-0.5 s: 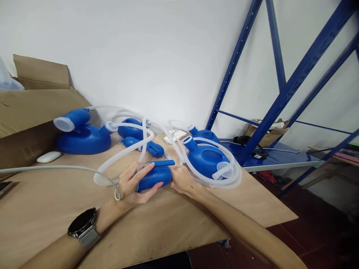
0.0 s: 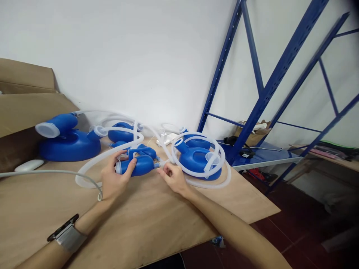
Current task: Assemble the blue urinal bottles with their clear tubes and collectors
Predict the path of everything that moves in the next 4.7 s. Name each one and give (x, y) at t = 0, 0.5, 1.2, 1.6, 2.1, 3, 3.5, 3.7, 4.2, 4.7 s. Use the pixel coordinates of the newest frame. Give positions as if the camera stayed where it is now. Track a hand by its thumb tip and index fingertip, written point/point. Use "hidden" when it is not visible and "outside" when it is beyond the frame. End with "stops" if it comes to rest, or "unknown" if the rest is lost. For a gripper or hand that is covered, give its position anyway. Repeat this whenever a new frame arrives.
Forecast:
blue urinal collector: (137, 165) (134, 164) (135, 165) (136, 165) (136, 166) (137, 166) (131, 167) (130, 167) (145, 179) (145, 179)
clear corrugated tube with cap: (202, 173) (184, 146) (186, 147) (185, 147) (184, 148) (184, 148) (179, 152) (179, 152) (179, 152) (191, 161)
left hand: (135, 159)/(127, 151) (132, 155)/(125, 158) (133, 158)/(126, 159) (133, 158)/(126, 159) (133, 159)/(126, 159) (133, 157)/(127, 158) (124, 156)/(123, 157) (121, 157)/(121, 157) (159, 185)/(165, 183) (178, 150)/(191, 149)
right hand: (157, 171)/(165, 174) (159, 164)/(165, 167) (156, 168)/(164, 168) (156, 168)/(165, 173) (156, 169)/(162, 175) (154, 170)/(162, 173) (192, 146)/(191, 143) (193, 145)/(197, 137) (192, 151)/(186, 145) (183, 158)/(176, 158)

